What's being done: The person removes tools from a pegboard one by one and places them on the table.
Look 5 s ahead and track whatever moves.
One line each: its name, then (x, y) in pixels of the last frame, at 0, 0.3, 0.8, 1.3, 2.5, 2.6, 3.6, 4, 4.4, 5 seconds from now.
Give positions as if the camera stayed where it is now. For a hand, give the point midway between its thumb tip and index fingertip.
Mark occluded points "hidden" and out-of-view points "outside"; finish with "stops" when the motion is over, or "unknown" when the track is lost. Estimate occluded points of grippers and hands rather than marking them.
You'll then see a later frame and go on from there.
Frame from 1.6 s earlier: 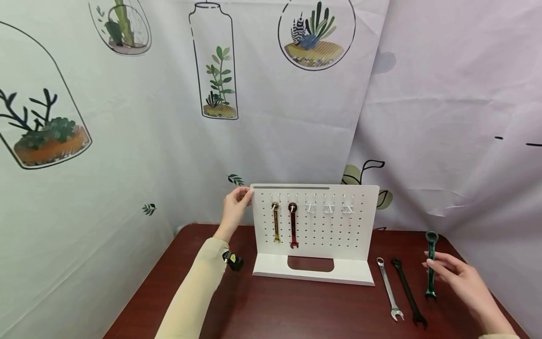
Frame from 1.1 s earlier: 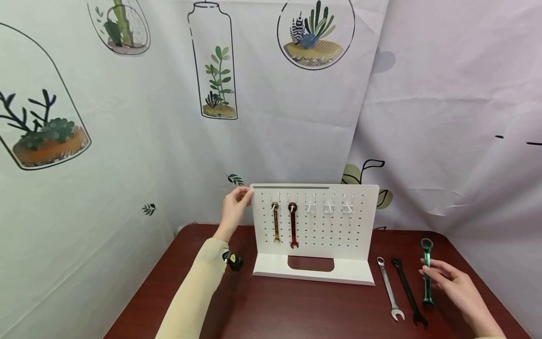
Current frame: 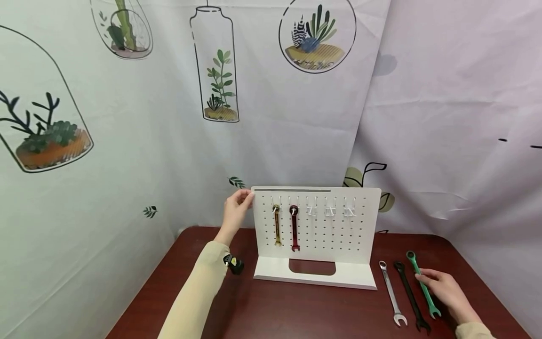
right hand: (416, 276) (413, 278) (412, 278) (415, 279) (416, 271) (413, 267) (375, 261) (360, 260) (342, 256) (320, 248)

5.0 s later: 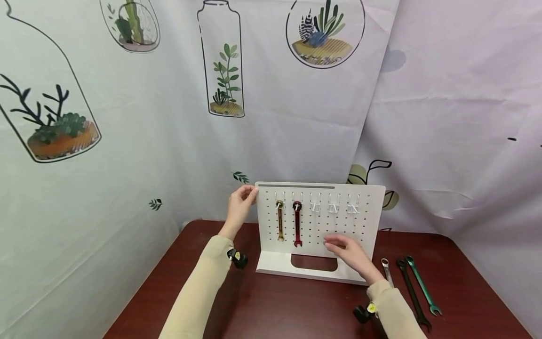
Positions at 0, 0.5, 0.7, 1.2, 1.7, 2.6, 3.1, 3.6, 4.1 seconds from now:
right hand: (322, 244) (311, 236) (306, 233) (299, 229) (292, 228) (292, 232) (293, 231) (292, 234) (289, 236)

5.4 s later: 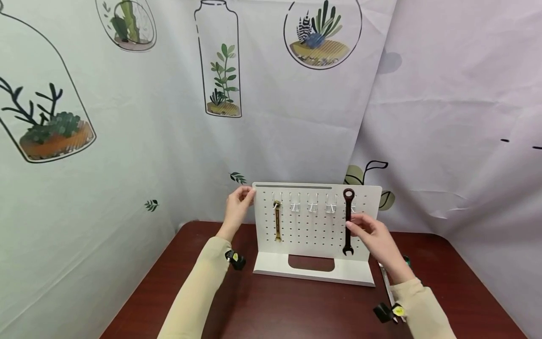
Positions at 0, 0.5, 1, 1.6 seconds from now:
red wrench: (348, 222) (381, 218) (416, 222) (432, 239)
right hand: (345, 223) (380, 219) (415, 223) (429, 240)

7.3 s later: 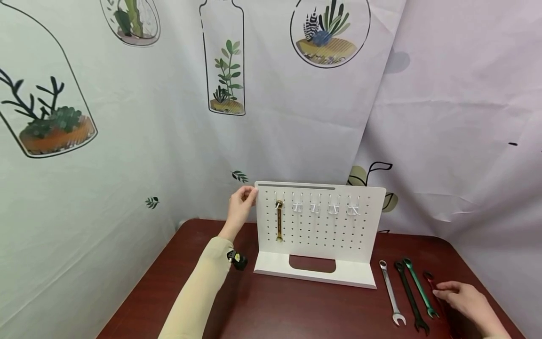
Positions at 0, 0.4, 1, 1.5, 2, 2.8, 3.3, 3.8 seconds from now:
right hand: (435, 296) (405, 271) (353, 254) (315, 250) (294, 241) (282, 225) (276, 223) (270, 223)

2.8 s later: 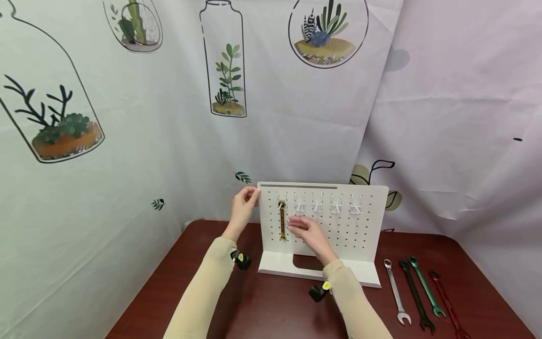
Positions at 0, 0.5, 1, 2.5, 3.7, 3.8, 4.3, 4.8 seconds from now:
gold wrench: (282, 221) (280, 221) (276, 222) (278, 229) (286, 229) (292, 227) (323, 224) (360, 226)
right hand: (285, 225) (279, 223) (273, 223) (274, 226) (281, 226) (286, 225) (318, 220) (358, 223)

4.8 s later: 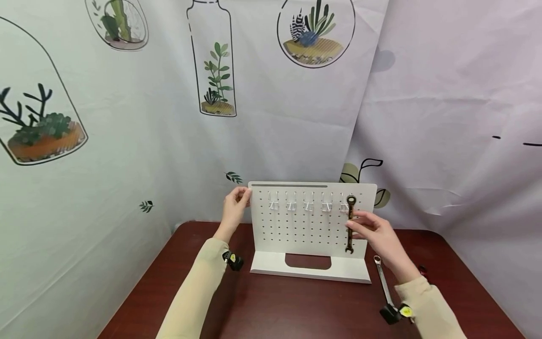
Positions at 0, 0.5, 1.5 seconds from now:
gold wrench: (350, 224) (399, 228) (471, 252)
right hand: (348, 221) (398, 224) (470, 245)

